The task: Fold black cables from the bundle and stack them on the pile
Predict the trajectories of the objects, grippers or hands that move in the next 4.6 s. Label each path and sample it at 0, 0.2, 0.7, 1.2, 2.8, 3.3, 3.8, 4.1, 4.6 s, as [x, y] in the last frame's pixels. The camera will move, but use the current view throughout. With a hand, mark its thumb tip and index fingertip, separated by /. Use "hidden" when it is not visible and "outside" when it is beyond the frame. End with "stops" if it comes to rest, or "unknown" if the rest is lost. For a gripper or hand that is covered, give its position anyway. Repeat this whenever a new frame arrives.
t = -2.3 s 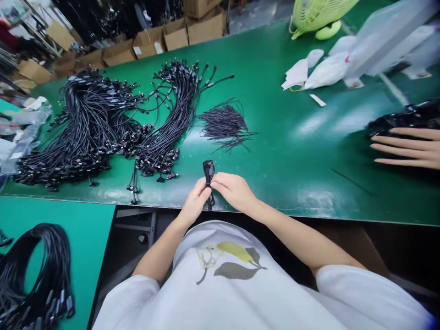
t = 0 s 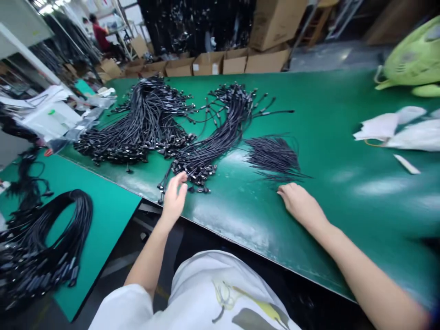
long black cable: hidden hidden [170, 174] [167, 176] [124, 157] [103, 179] [95, 178] [107, 145] [210, 187]
long black cable: hidden hidden [173, 166] [166, 149] hidden hidden hidden hidden hidden
left hand: [184, 184]/[183, 173] [172, 169]/[168, 162] [163, 189]/[164, 182] [146, 198]/[152, 190] [87, 175]/[100, 161] [82, 193]/[109, 179] outside/[49, 194] outside/[7, 200] [190, 198]/[202, 203]
right hand: [278, 196]/[277, 198] [251, 180]/[248, 179] [177, 166]/[173, 166] [172, 139]/[170, 141] unknown

